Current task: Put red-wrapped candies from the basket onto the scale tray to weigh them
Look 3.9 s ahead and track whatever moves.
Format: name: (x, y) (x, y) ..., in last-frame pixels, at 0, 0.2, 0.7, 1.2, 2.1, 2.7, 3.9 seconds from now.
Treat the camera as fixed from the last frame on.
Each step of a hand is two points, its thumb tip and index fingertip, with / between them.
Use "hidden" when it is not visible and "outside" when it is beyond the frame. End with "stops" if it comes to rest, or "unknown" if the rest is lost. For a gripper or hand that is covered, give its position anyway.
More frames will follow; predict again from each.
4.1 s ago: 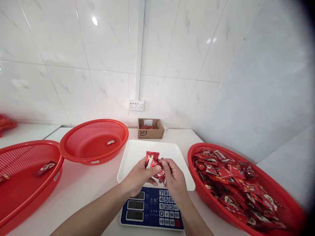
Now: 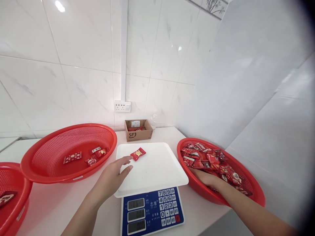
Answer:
dark maroon candy: hidden hidden hidden hidden hidden (164, 169) (156, 157)
left hand: (131, 164)/(132, 159) (131, 165)/(133, 159) (133, 166)/(134, 160) (133, 166)/(134, 160) (134, 168)/(135, 162) (135, 172)/(138, 162) (135, 180)/(142, 175)

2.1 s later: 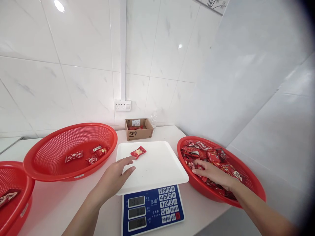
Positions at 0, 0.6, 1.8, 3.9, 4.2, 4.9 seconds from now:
dark maroon candy: hidden (164, 167) (156, 156) (154, 160) stops
left hand: (134, 166)/(135, 160) (135, 170)/(138, 160) (135, 178)/(142, 173) (138, 174)/(143, 167) (140, 179)/(146, 171) (142, 181)/(146, 169)
right hand: (191, 168)/(193, 170) (154, 155)/(152, 152) (152, 171)/(146, 163) unknown

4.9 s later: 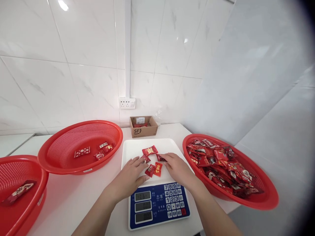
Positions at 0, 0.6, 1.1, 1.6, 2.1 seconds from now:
small red candy: (150, 170) (150, 170) (150, 170) (147, 164) (149, 166)
bright red candy with yellow lettering: (158, 169) (159, 164) (154, 161) (157, 166) (158, 169)
right hand: (166, 161)/(159, 155) (163, 165)/(154, 156) (162, 160)/(159, 153) (157, 166)/(150, 162) (156, 156)/(149, 151)

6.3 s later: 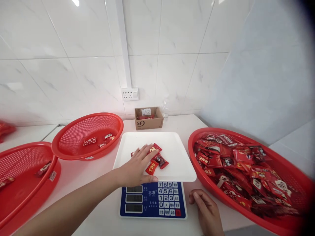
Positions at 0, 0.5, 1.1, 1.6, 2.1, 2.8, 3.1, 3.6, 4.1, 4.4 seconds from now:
red candy with cream and gold label: (156, 148) (152, 145) (148, 143) (151, 155) (152, 152) (164, 147) (164, 145) (151, 139) hidden hidden
dark red candy with white lettering: (134, 154) (132, 156) (129, 158) (135, 164) stops
bright red candy with yellow lettering: (152, 167) (147, 160) (140, 149) (140, 160) (140, 160) (140, 160) (140, 160) (140, 160) (148, 158) (144, 158)
dark maroon candy: (161, 161) (163, 154) (145, 136) (144, 141) (151, 164) (159, 156) stops
left hand: (157, 180)/(158, 151) (167, 163)/(164, 151) (148, 140)/(149, 135) (142, 148)/(150, 139) (153, 181)/(160, 154) (162, 142)/(165, 141) (163, 145)/(164, 140) (157, 143)/(156, 136) (163, 162)/(162, 143) (150, 157)/(156, 152)

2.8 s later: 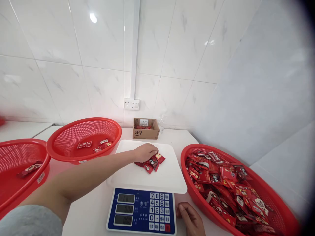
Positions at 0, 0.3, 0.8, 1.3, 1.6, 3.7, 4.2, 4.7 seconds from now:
red candy with cream and gold label: (159, 157) (159, 156) (148, 148) hidden hidden hidden hidden hidden
dark red candy with white lettering: (140, 163) (140, 163) (140, 163) (140, 163) (140, 163) (140, 172) (146, 171) (146, 164)
bright red candy with yellow lettering: (144, 162) (144, 162) (144, 162) (151, 161) (146, 161) hidden hidden hidden
left hand: (158, 152)/(161, 152) (159, 155)/(159, 151) (153, 153)/(153, 146) (158, 172)/(158, 153) (146, 166)/(151, 161) (156, 178)/(161, 158) (160, 167)/(158, 158) (150, 176)/(157, 155)

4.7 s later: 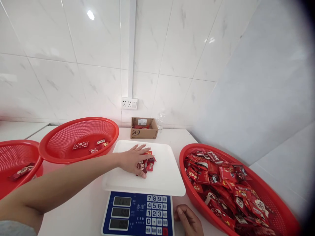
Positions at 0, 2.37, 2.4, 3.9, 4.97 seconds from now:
dark red candy with white lettering: (142, 167) (145, 167) (145, 167) (145, 167) (149, 170)
left hand: (147, 179)/(155, 156) (136, 159)/(142, 144) (136, 159)/(141, 144) (150, 153)/(153, 150) (158, 171)/(157, 157)

